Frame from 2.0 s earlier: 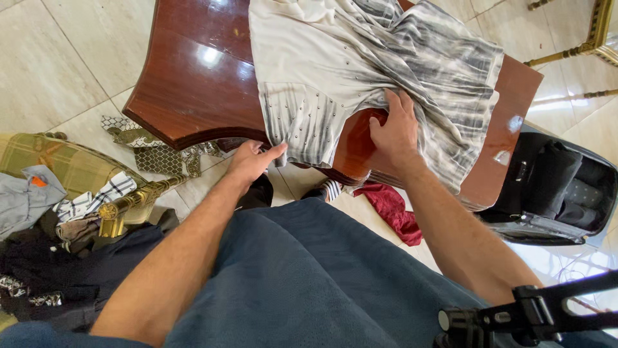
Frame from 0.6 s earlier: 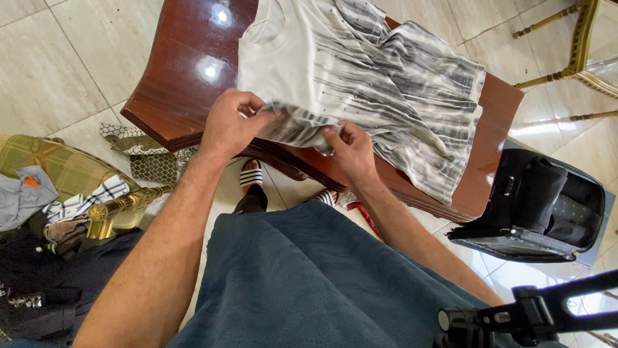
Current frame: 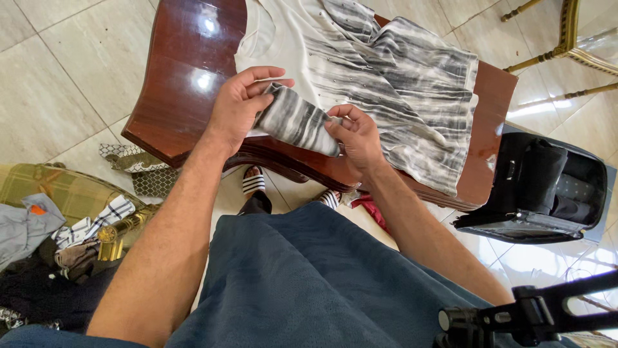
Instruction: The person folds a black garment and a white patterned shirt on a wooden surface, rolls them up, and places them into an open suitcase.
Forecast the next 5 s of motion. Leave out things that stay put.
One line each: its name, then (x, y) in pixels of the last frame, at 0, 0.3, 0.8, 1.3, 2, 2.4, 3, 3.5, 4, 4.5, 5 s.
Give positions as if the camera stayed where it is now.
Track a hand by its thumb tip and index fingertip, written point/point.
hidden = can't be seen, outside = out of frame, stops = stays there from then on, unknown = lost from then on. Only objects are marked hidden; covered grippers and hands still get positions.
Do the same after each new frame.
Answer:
white shirt with gray streaks: (359, 85) (365, 87) (372, 95) (375, 96) (364, 84) (365, 84) (366, 80) (372, 87) (369, 87) (365, 86) (359, 84)
left hand: (271, 95)/(283, 71) (270, 71)/(260, 55) (273, 120)/(269, 112) (302, 127)/(301, 81) (311, 136)/(299, 92) (335, 144)/(310, 114) (336, 149)/(327, 130) (306, 93)/(305, 64) (312, 133)/(293, 99) (311, 145)/(294, 101) (321, 155)/(307, 112)
right hand: (327, 124)/(330, 113) (361, 97)/(370, 87) (372, 161)/(388, 145) (382, 165)/(416, 153) (395, 147)/(422, 124) (414, 129)/(434, 98) (341, 151)/(355, 131) (334, 159)/(346, 133) (354, 160)/(378, 140) (364, 162)/(388, 147) (384, 142)/(407, 122)

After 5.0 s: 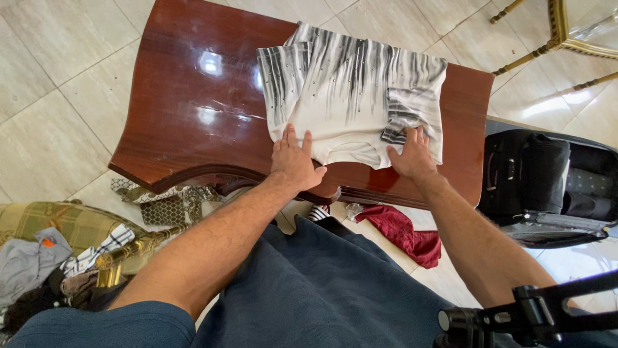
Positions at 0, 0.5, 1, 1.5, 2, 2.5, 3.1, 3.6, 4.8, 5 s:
white shirt with gray streaks: (355, 97) (351, 89) (352, 89) (357, 90) (377, 95) (367, 94) (368, 97) (363, 97) (301, 92) (309, 94)
left hand: (324, 171)/(306, 130) (337, 193)/(318, 145) (321, 173)/(317, 159) (280, 98)/(268, 74) (308, 107)/(307, 105) (282, 112)/(274, 113) (308, 68)/(302, 65) (308, 105)/(306, 74) (290, 173)/(256, 148) (307, 181)/(281, 159)
right hand: (389, 150)/(410, 127) (398, 140)/(414, 117) (333, 162)/(332, 140) (335, 164)/(347, 136) (286, 148)/(322, 112) (288, 146)/(287, 136) (332, 137)/(324, 133) (321, 153)/(333, 130) (350, 166)/(347, 158) (369, 163)/(365, 152)

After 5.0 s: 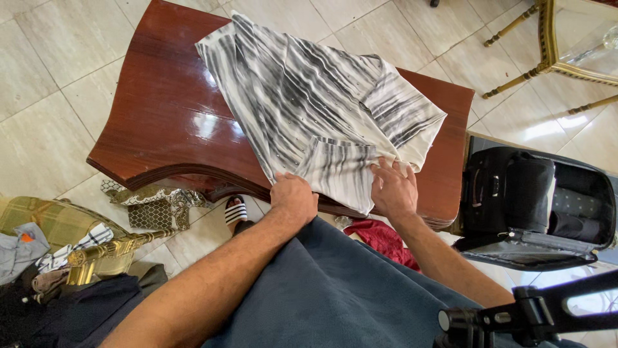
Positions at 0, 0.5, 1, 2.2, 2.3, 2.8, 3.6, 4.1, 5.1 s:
white shirt with gray streaks: (319, 111) (334, 112) (340, 116) (327, 122) (326, 123) (322, 123) (325, 125) (333, 124) (333, 120)
left hand: (315, 196)/(290, 173) (318, 181)/(314, 177) (246, 101)/(235, 81) (225, 188)/(216, 183) (224, 196)/(216, 194) (214, 179)/(200, 188) (199, 179)/(198, 182) (200, 164)/(196, 168) (196, 102)/(196, 101)
right hand: (376, 179)/(372, 168) (401, 161)/(413, 146) (351, 191)/(372, 175) (384, 179)/(394, 162) (387, 178)/(396, 163) (382, 199)/(385, 197) (408, 199)/(430, 192) (430, 208)/(433, 214) (475, 175)/(463, 172)

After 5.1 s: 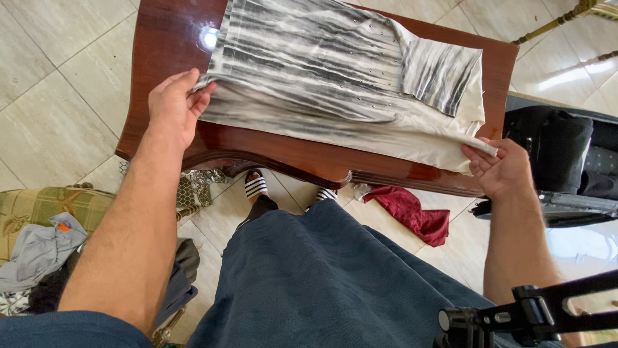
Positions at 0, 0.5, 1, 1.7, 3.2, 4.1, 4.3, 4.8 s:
white shirt with gray streaks: (340, 87) (346, 75) (355, 66) (333, 77) (338, 104) (378, 92) stops
left hand: (196, 74)/(196, 73) (201, 12)/(207, 17) unknown
right hand: (493, 141)/(480, 139) (503, 104)/(504, 110) (520, 57)/(519, 59) (406, 134)/(426, 109) (397, 154)/(414, 137) (392, 155)/(413, 133) (391, 155)/(413, 133) (392, 151)/(418, 131)

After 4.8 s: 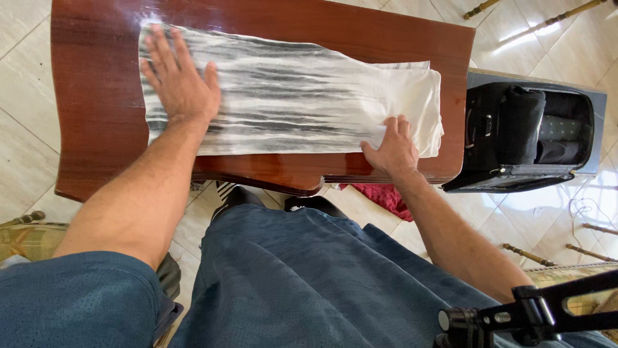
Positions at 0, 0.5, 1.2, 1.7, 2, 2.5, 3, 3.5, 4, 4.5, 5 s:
white shirt with gray streaks: (292, 99) (292, 99) (292, 99) (292, 99) (292, 99) (292, 99) (292, 99) (292, 99) (292, 99) (292, 99) (323, 95)
left hand: (215, 64)/(175, 31) (226, 56)/(194, 19) (282, 105)/(267, 66) (275, 104)/(259, 65) (253, 105)/(234, 65) (378, 133)/(369, 77) (385, 138)/(370, 77) (385, 139)/(369, 78) (384, 138)/(368, 76) (380, 134)/(364, 76) (322, 137)/(290, 99)
right hand: (363, 146)/(387, 121) (370, 145)/(398, 122) (390, 143)/(421, 119) (394, 106)/(427, 80) (416, 111)/(438, 83) (407, 113)/(429, 83) (403, 93)/(415, 63) (418, 94)/(429, 64) (419, 107)/(433, 77) (416, 106)/(430, 76) (421, 109)/(436, 77)

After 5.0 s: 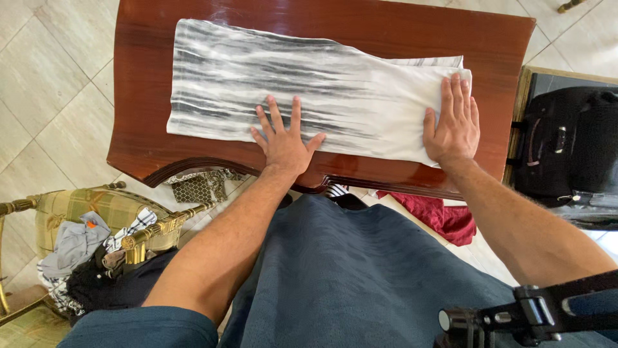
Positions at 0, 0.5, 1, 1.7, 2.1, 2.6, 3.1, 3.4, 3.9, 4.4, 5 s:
white shirt with gray streaks: (319, 95) (321, 89) (314, 85) (306, 53) (303, 51) (313, 51) (305, 64) (287, 72) (317, 77) (323, 74) (339, 68)
left hand: (325, 137)/(297, 98) (313, 116)/(298, 74) (295, 116)/(258, 73) (294, 65)/(275, 17) (342, 146)/(341, 103) (334, 130)/(338, 96) (333, 135)/(330, 107) (310, 119)/(283, 81) (307, 81)/(286, 23) (339, 104)/(319, 61) (332, 101)/(335, 57)
right hand: (430, 111)/(449, 78) (421, 127)/(449, 104) (408, 141)/(440, 125) (367, 133)/(407, 130) (354, 139)/(382, 140) (349, 154)/(367, 151) (330, 150)/(348, 107) (324, 146)/(345, 105) (330, 155)/(351, 106) (328, 154)/(354, 104) (326, 168)/(344, 111)

